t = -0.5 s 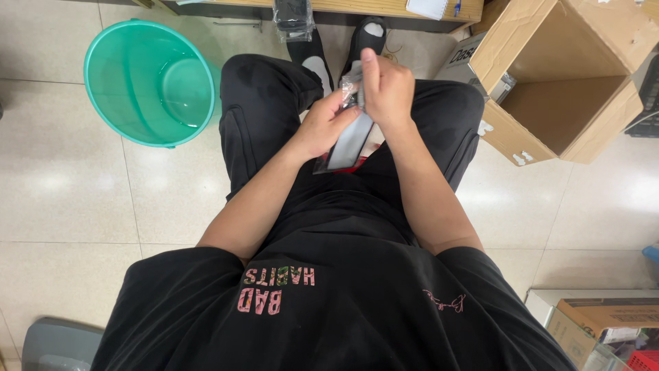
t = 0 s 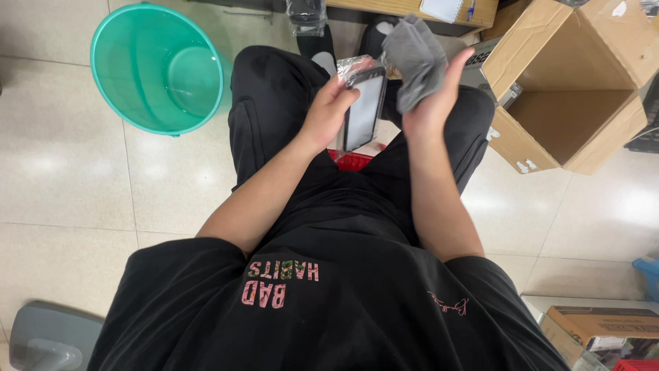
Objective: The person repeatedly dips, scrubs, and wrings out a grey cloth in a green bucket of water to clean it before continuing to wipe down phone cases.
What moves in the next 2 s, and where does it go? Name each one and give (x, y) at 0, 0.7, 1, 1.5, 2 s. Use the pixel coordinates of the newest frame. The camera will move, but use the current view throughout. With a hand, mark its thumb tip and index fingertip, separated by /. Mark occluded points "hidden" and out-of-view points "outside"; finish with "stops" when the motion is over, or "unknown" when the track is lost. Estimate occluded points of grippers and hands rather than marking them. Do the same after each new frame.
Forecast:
phone case in clear plastic wrapper: (360, 108) (378, 128) (357, 114) (339, 99) (343, 107)
grey cloth: (414, 62) (365, 78) (390, 75) (340, 86) (353, 67)
left hand: (359, 98)/(371, 67) (397, 129)/(395, 82) (357, 81)/(377, 79) (309, 57)/(358, 81) (317, 61)/(366, 62)
right hand: (471, 60)/(426, 33) (421, 60)/(376, 66) (423, 56)/(378, 50) (348, 145)/(321, 111) (346, 79)/(371, 25)

